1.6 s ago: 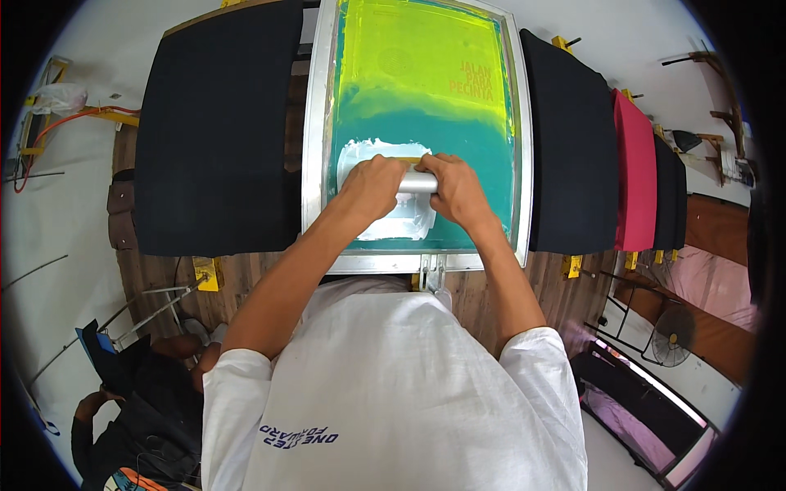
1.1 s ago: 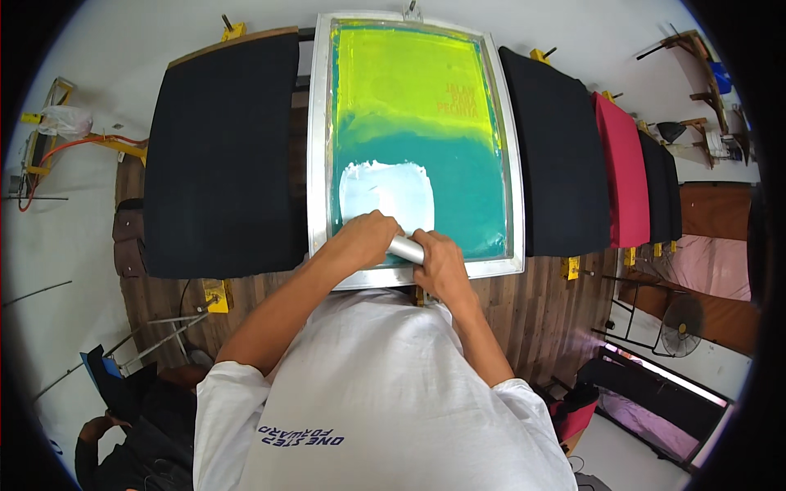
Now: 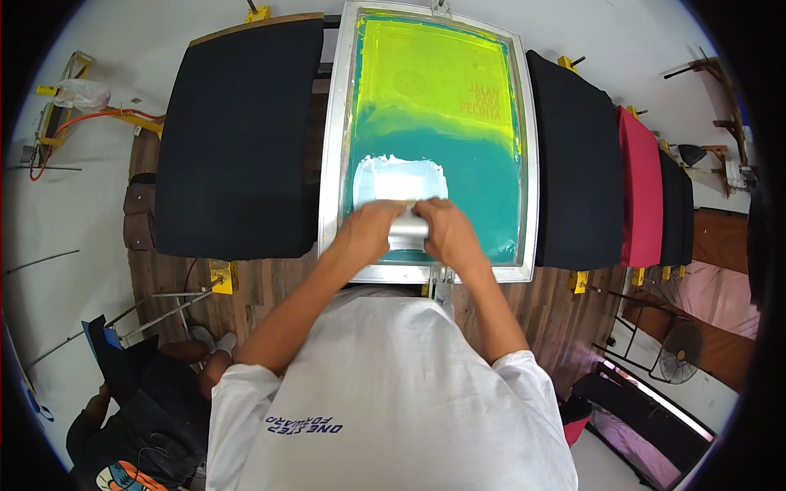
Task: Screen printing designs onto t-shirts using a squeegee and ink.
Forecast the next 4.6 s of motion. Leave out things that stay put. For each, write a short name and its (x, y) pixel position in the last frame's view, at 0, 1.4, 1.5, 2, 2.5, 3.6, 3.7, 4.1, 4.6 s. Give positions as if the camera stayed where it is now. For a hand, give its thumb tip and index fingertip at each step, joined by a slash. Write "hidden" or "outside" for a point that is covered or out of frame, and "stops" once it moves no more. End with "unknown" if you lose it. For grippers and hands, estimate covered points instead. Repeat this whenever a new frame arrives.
squeegee with aluminium handle: (407, 223) (391, 183) (389, 185) (405, 220) (396, 239) (406, 220) (404, 241) (408, 201) (407, 212)
left hand: (381, 228)/(401, 210) (367, 192)/(386, 172) (363, 198)/(385, 178) (380, 235)/(404, 207) (365, 258)/(395, 231) (381, 230)/(399, 207) (376, 256)/(395, 229) (383, 213)/(402, 193) (380, 228)/(402, 205)
right hand: (432, 234)/(418, 213) (414, 193)/(402, 174) (410, 199)/(400, 180) (431, 238)/(419, 221) (415, 259)/(404, 235) (430, 245)/(418, 216) (425, 262)/(414, 240) (431, 217)/(416, 194) (429, 225)/(414, 205)

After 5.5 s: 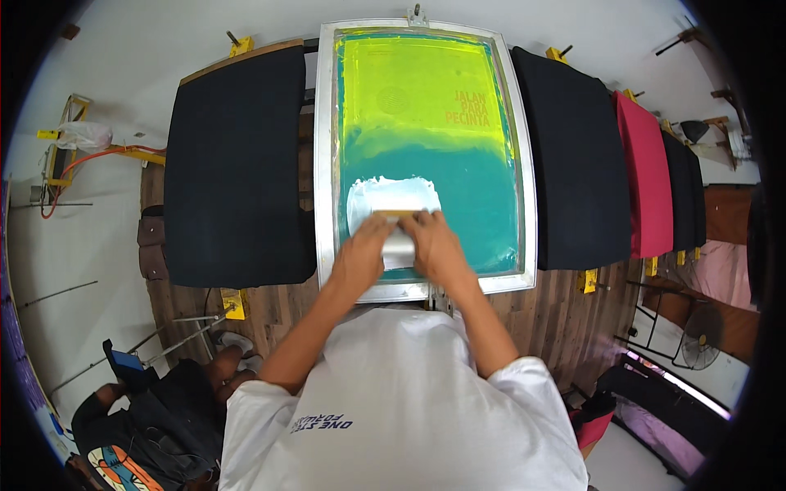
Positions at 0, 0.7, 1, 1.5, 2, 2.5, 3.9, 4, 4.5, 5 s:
squeegee with aluminium handle: (397, 237) (408, 223) (412, 284) (410, 240) (413, 209) (411, 270) (409, 245) (408, 254) (400, 248) (390, 279)
left hand: (371, 254)/(392, 223) (386, 233)/(404, 213) (390, 291)/(405, 264) (386, 252)/(399, 228) (385, 220)/(401, 204) (387, 280)/(400, 257) (383, 251)/(400, 231) (382, 261)/(400, 242) (373, 254)/(394, 238) (366, 287)/(385, 261)
right hand: (424, 249)/(405, 224) (432, 236)/(416, 212) (434, 292)/(414, 262) (433, 252)/(412, 224) (437, 220)/(414, 200) (432, 282)/(414, 254) (430, 254)/(418, 234) (429, 266)/(417, 244) (422, 255)/(409, 238) (412, 277)/(401, 263)

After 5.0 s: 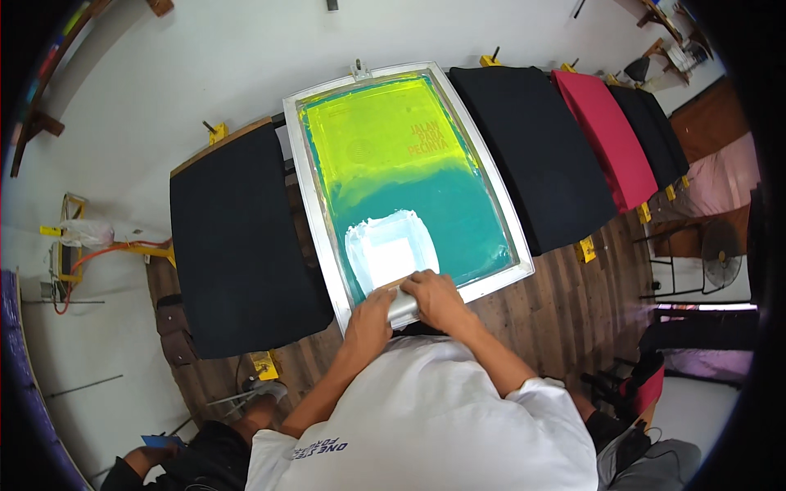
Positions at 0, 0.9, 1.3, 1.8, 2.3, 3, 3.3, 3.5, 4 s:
squeegee with aluminium handle: (400, 304) (376, 240) (384, 255) (396, 286) (390, 270) (390, 258) (396, 275) (399, 285) (408, 300)
left hand: (380, 317)/(391, 289) (362, 255)/(372, 233) (365, 268)/(379, 241) (378, 299)/(390, 275) (373, 285)/(387, 263) (370, 272)/(381, 248) (376, 293)/(387, 267) (379, 305)/(392, 276) (386, 321)/(396, 293)
right hand: (419, 297)/(406, 287) (394, 237)/(382, 232) (401, 254)/(390, 244) (413, 289)/(403, 278) (410, 274)/(398, 266) (410, 260)/(396, 247) (414, 283)/(402, 266) (418, 293)/(407, 279) (431, 311)/(417, 288)

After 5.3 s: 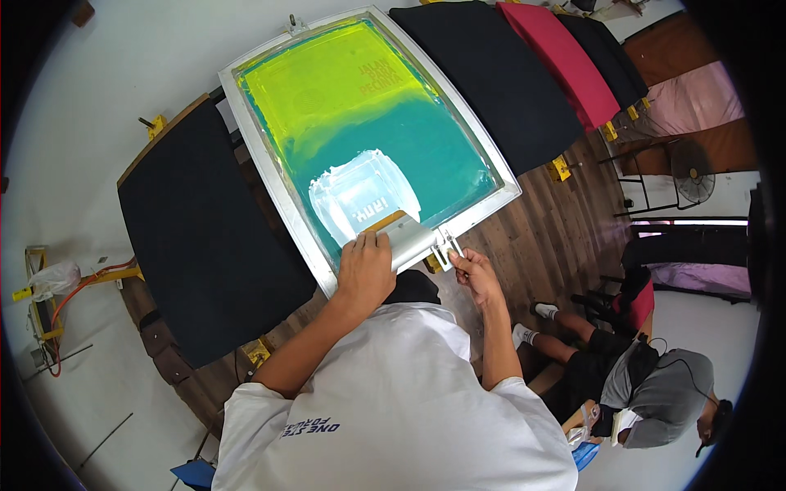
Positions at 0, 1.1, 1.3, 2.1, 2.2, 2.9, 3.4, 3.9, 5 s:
squeegee with aluminium handle: (395, 241) (389, 236) (382, 235) (369, 238) (372, 238) (374, 236) (375, 235) stops
left hand: (387, 268)/(381, 242) (380, 255)/(376, 230) (374, 254)/(372, 230) (359, 259)/(364, 228) (359, 261)/(364, 229) (360, 258)/(365, 229) stops
right hand: (450, 252)/(461, 266) (446, 253)/(459, 270) (441, 255)/(457, 271) (435, 258)/(442, 267) (436, 257)/(445, 268) (437, 255)/(449, 271) (438, 253)/(449, 269) (439, 251)/(450, 265) (443, 249)/(456, 241)

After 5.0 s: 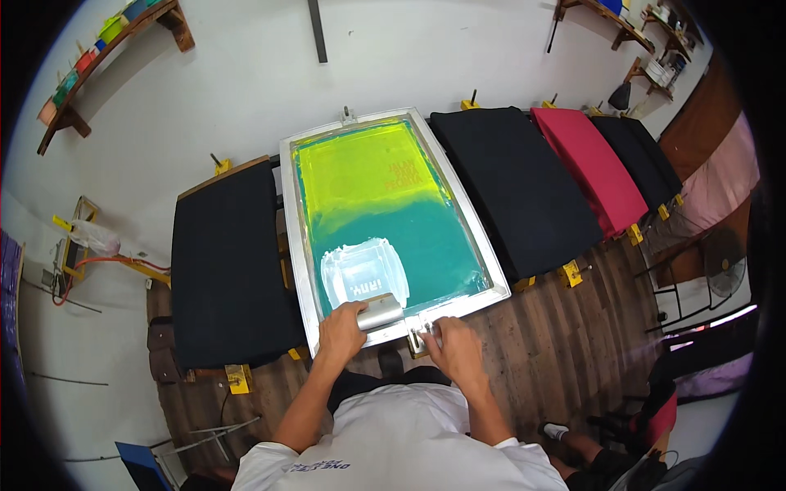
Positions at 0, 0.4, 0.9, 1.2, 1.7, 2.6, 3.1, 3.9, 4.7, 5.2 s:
squeegee with aluminium handle: (373, 313) (376, 313) (368, 281) (379, 313) (370, 288) (372, 305) (373, 306) (381, 310) (374, 280) (388, 309)
left hand: (354, 327)/(363, 305) (358, 325)/(367, 305) (352, 288)/(362, 270) (361, 323)/(371, 303) (352, 299)/(365, 278) (356, 317)/(366, 292) (353, 323)/(366, 297) (361, 318)/(371, 299) (358, 293)/(366, 277) (371, 317)/(380, 299)
right hand: (423, 333)/(438, 330) (398, 317)/(384, 302) (389, 282)/(379, 271) (396, 315)/(384, 301) (389, 290)/(377, 277) (390, 301)/(376, 292) (390, 311)/(380, 298) (400, 311)/(384, 297) (396, 283)/(380, 271) (411, 315)/(394, 296)

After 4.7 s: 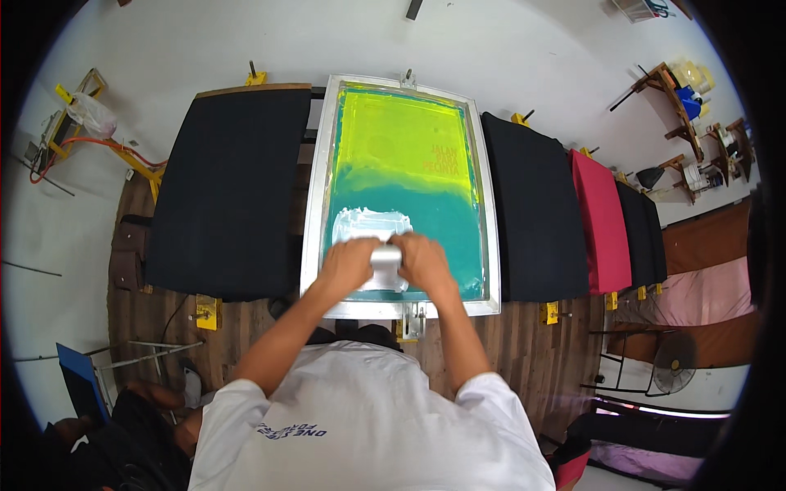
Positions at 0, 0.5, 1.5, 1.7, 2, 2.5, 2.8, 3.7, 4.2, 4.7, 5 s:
squeegee with aluminium handle: (386, 254) (389, 287) (381, 243) (375, 274) (374, 267) (374, 295) (370, 240) (372, 245) (378, 261) (378, 273) (384, 279)
left hand: (366, 261)/(379, 248) (369, 289)/(385, 274) (356, 249)/(372, 237) (350, 281)/(366, 265) (356, 275)/(373, 257) (349, 303)/(370, 282) (353, 248)/(371, 233) (352, 253)/(369, 237) (355, 268)/(372, 251) (355, 282)/(370, 263) (358, 283)/(375, 269)
right hand: (404, 264)/(393, 247) (408, 300)/(399, 276) (397, 253)/(388, 236) (393, 285)/(384, 264) (394, 277)/(385, 261) (393, 305)/(385, 286) (390, 251)/(382, 237) (393, 252)/(385, 241) (397, 271)/(388, 258) (397, 280)/(388, 263) (402, 287)/(388, 267)

